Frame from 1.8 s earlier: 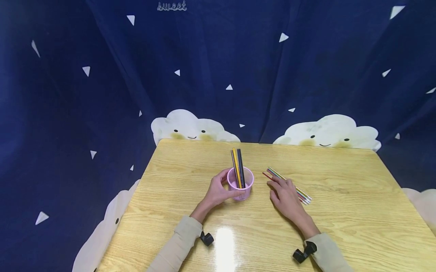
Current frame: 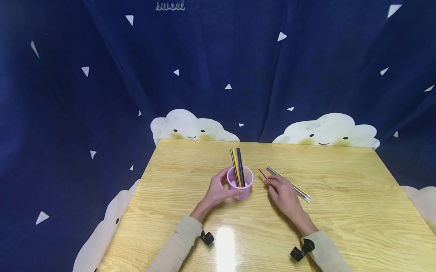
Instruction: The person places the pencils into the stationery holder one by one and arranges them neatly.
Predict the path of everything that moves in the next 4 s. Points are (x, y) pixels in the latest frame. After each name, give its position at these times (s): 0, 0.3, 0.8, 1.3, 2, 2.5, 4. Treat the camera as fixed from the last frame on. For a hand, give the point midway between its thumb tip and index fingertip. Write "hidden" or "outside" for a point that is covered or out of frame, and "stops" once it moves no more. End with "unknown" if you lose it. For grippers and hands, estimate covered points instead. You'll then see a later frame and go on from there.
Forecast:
dark red pencil: (275, 189) (271, 182) (267, 173) (262, 158) (255, 157) (245, 169) (237, 168)
right hand: (269, 183) (269, 173) (268, 163) (266, 152) (258, 151) (246, 162) (264, 176)

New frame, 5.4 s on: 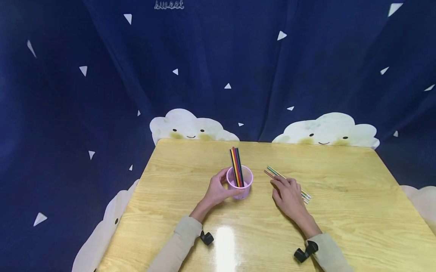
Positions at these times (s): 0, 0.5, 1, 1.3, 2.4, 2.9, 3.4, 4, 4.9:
bright red pencil: (286, 187) (285, 190) (283, 191) (282, 191) (269, 180) (265, 161) (253, 159) (244, 168) (239, 167)
right hand: (274, 185) (273, 186) (271, 187) (273, 187) (268, 169) (268, 152) (255, 152) (244, 163) (250, 167)

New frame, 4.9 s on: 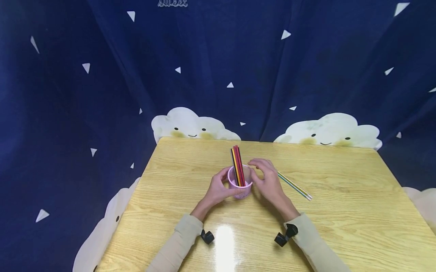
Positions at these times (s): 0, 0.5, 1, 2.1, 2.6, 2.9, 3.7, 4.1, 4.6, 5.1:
green pencil: (290, 184) (290, 184) (290, 184) (289, 187) (285, 191) (283, 191) (274, 186) (269, 176) (263, 160) (253, 156)
right hand: (251, 167) (266, 172) (273, 180) (275, 183) (275, 186) (274, 186) (271, 174) (270, 163) (264, 150) (256, 147)

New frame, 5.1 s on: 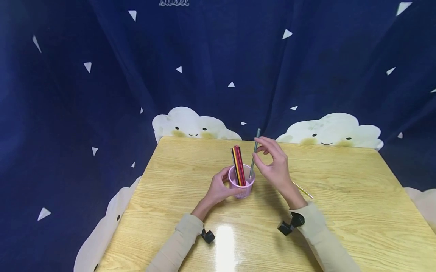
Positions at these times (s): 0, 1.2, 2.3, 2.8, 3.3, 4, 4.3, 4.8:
green pencil: (254, 156) (242, 165) stops
yellow pencil: (292, 182) (292, 182) (292, 182) (291, 182) (290, 186) (285, 185) (280, 184) (272, 171)
right hand: (256, 147) (248, 164) (277, 177) (280, 179) (283, 181) (279, 177) (276, 173) (273, 160)

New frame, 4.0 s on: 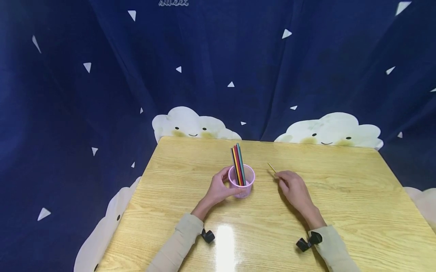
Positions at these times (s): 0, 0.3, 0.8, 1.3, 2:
yellow pencil: (285, 185) (280, 184) (272, 171) (264, 153) (249, 161)
right hand: (279, 177) (276, 173) (273, 160) (267, 145) (250, 154)

